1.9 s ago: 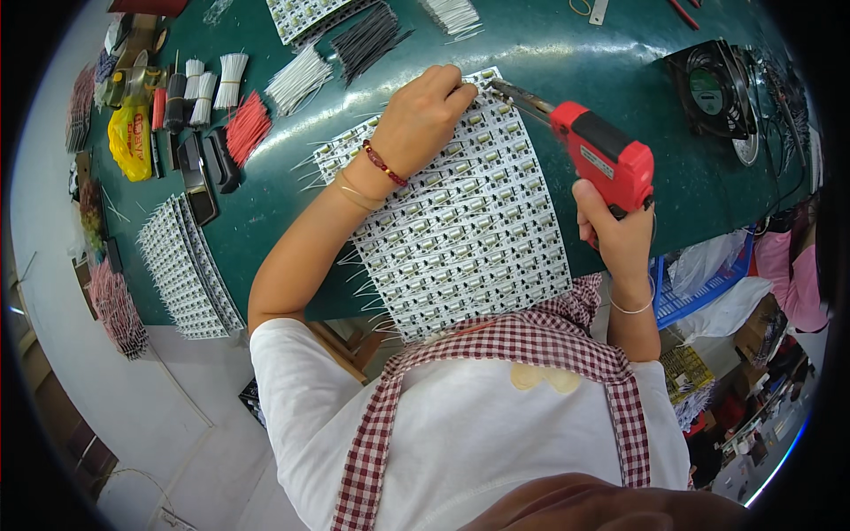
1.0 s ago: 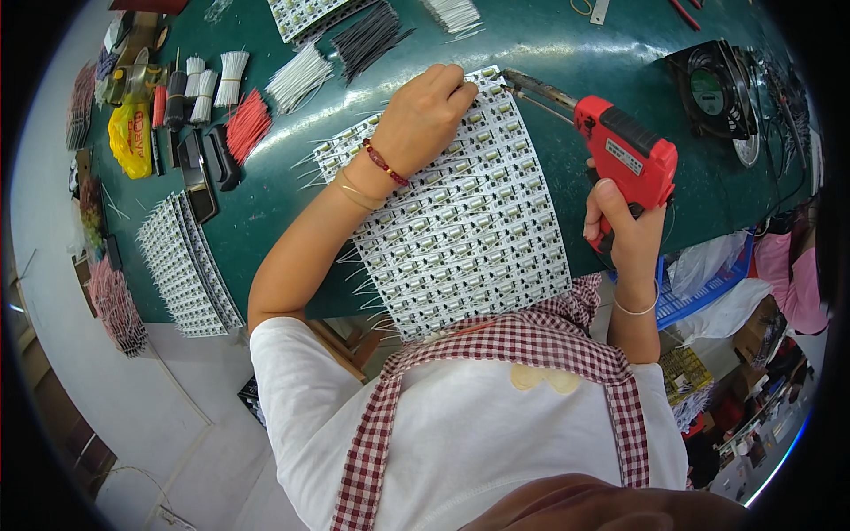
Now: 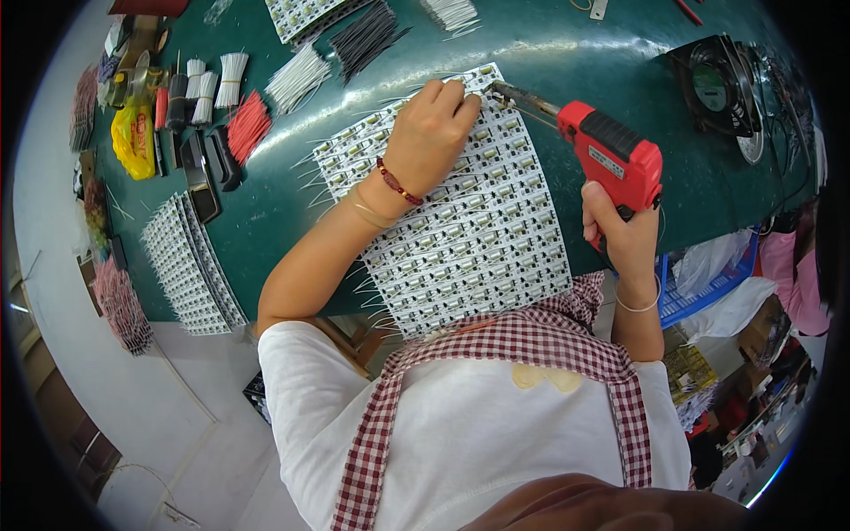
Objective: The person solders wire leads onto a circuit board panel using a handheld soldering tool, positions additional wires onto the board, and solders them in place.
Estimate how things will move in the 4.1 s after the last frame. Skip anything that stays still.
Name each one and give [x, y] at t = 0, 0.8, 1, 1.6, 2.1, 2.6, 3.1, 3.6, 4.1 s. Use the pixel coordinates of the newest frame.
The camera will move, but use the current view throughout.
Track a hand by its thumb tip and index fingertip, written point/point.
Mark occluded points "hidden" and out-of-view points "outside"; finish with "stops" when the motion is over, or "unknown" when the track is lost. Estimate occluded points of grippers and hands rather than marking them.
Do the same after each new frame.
red soldering gun: [610, 153] [601, 156] [627, 158] [619, 173] [607, 175] [614, 176] [629, 180] [632, 182] [618, 183]
left hand: [460, 114]/[476, 101] [461, 118]/[478, 102] [461, 118]/[478, 102] [458, 114]/[475, 106] [461, 118]/[473, 108] [459, 112]/[475, 105] [459, 117]/[473, 108] [456, 112]/[469, 104] [469, 132]/[480, 123]
right hand: [585, 182]/[588, 194] [574, 189]/[584, 204] [594, 185]/[600, 188] [594, 203]/[592, 187] [576, 212]/[582, 212] [581, 208]/[588, 206] [593, 208]/[598, 205] [600, 209]/[604, 207] [594, 215]/[590, 196]

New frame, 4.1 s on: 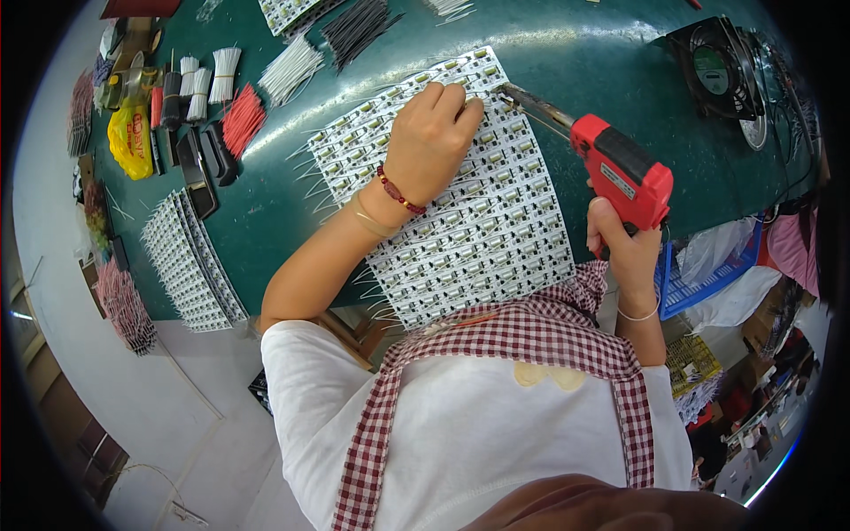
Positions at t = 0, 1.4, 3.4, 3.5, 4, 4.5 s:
red soldering gun: [620, 167] [622, 188] [627, 191] [625, 193] [617, 193] [625, 194]
right hand: [596, 200]/[592, 181] [587, 220]/[599, 208] [589, 221]/[603, 211] [588, 222]/[602, 212] [587, 221]/[591, 210] [586, 225]/[599, 215]

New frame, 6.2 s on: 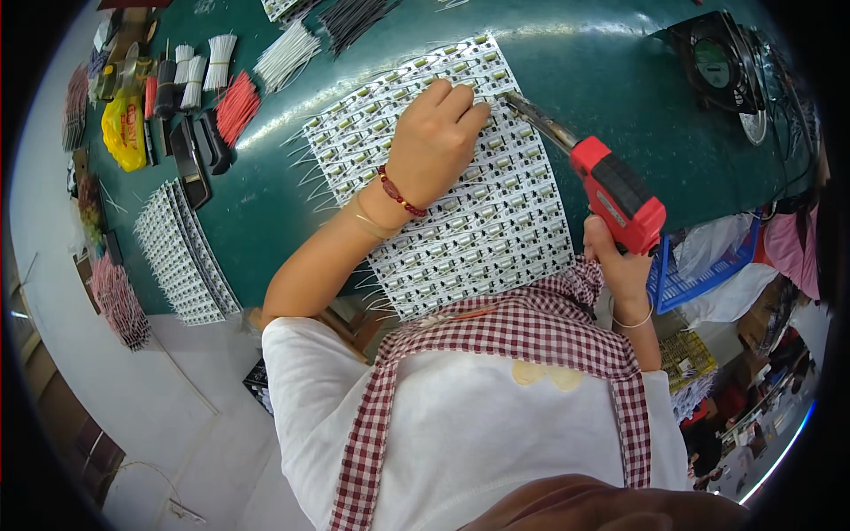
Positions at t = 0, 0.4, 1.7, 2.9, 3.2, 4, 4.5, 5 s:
red soldering gun: [616, 192] [621, 195] [626, 209] stops
right hand: [582, 221]/[592, 214] [584, 222]/[592, 213] [588, 238]/[596, 221] [594, 237]/[597, 213] [583, 241]/[590, 219] [594, 235]/[598, 213] [585, 241]/[595, 223] [582, 240]/[593, 217]

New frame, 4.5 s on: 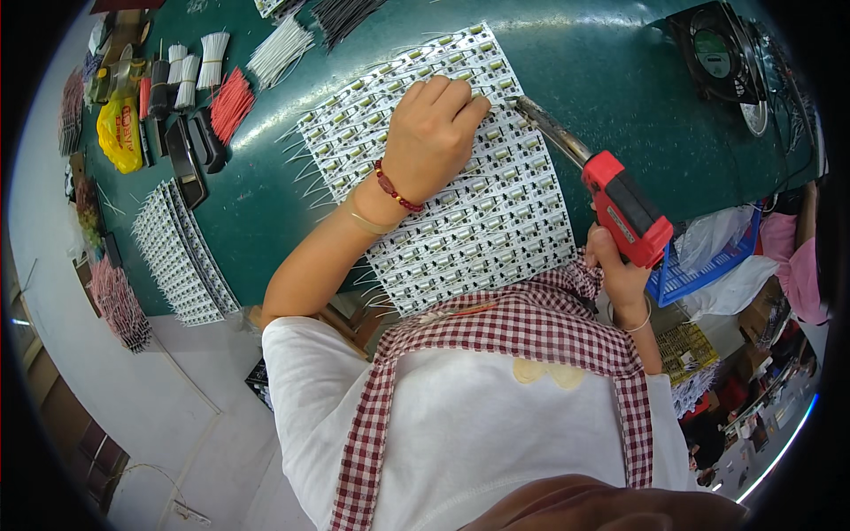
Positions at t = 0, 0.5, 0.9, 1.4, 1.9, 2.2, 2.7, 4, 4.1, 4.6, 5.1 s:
red soldering gun: [626, 207] [622, 205] [625, 207] [624, 203] [630, 206] [620, 207] [618, 207] [625, 210] [625, 210] [626, 223] [619, 225]
left hand: [466, 113]/[484, 106] [466, 110]/[483, 105] [466, 109]/[482, 103] [469, 105]/[480, 100] [456, 109]/[472, 103] [462, 111]/[473, 106] [460, 114]/[477, 106] [467, 131]/[487, 119] [468, 128]/[487, 118] [474, 135]/[489, 126] [478, 131]/[490, 125]
right hand: [587, 234]/[597, 216] [584, 233]/[594, 210] [589, 231]/[596, 209] [588, 228]/[597, 213] [589, 236]/[598, 215] [585, 233]/[593, 213] [579, 235]/[590, 215] [589, 233]/[594, 232] [590, 233]/[595, 231] [597, 243]/[597, 219] [583, 255]/[589, 235]

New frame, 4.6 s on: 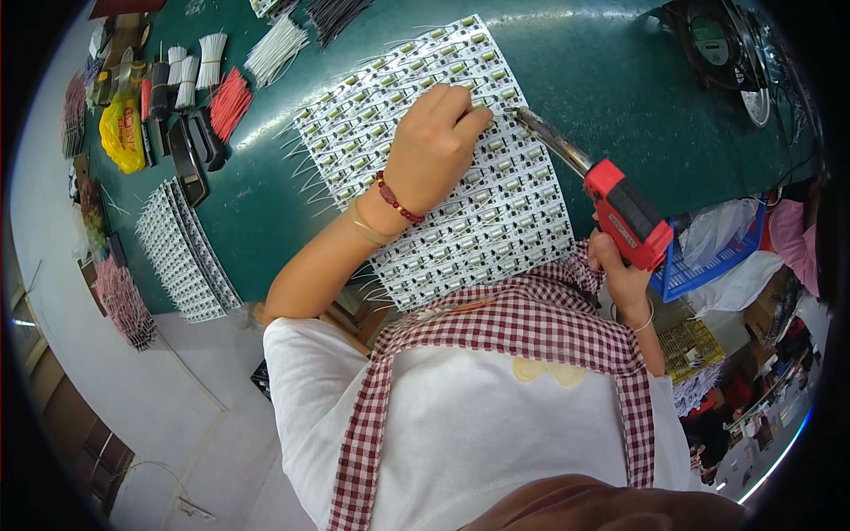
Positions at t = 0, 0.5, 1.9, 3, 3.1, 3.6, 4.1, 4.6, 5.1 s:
red soldering gun: [626, 214] [618, 217] [624, 219] [633, 221] [636, 222] [624, 226] [623, 226] [632, 231] [623, 239]
right hand: [596, 235]/[596, 210] [582, 247]/[588, 227] [595, 241]/[596, 214] [598, 242]/[598, 208] [601, 243]/[601, 209] [593, 248]/[591, 219] [587, 248]/[592, 227] [598, 254]/[598, 220] [587, 262]/[589, 245]

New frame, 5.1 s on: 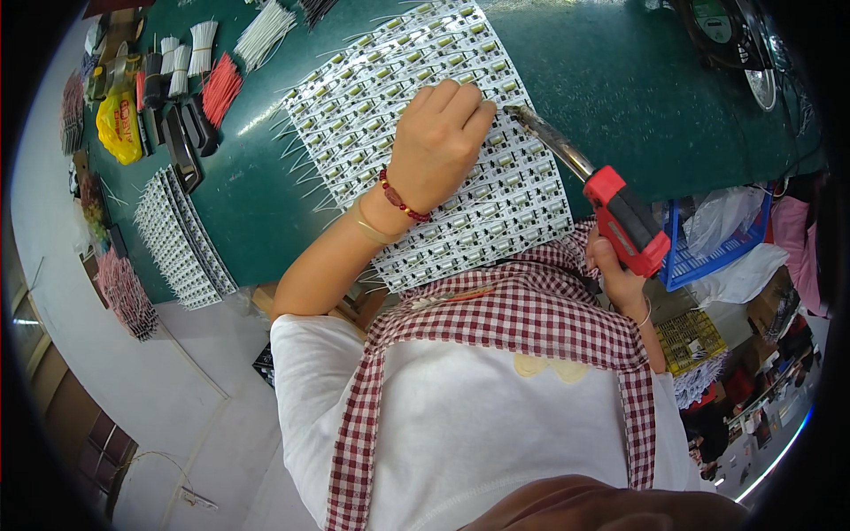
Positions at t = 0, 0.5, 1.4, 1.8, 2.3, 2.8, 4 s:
red soldering gun: [624, 220] [622, 221] [637, 222] [625, 224] [624, 226] [619, 225] [627, 242]
left hand: [471, 120]/[491, 108] [471, 124]/[492, 108] [443, 127]/[473, 110] [473, 135]/[493, 126] [475, 132]/[495, 124] stops
right hand: [587, 244]/[589, 226] [587, 243]/[588, 228] [600, 243]/[600, 204] [592, 244]/[593, 213] [588, 243]/[588, 225] [583, 244]/[585, 230] [588, 258]/[589, 241]

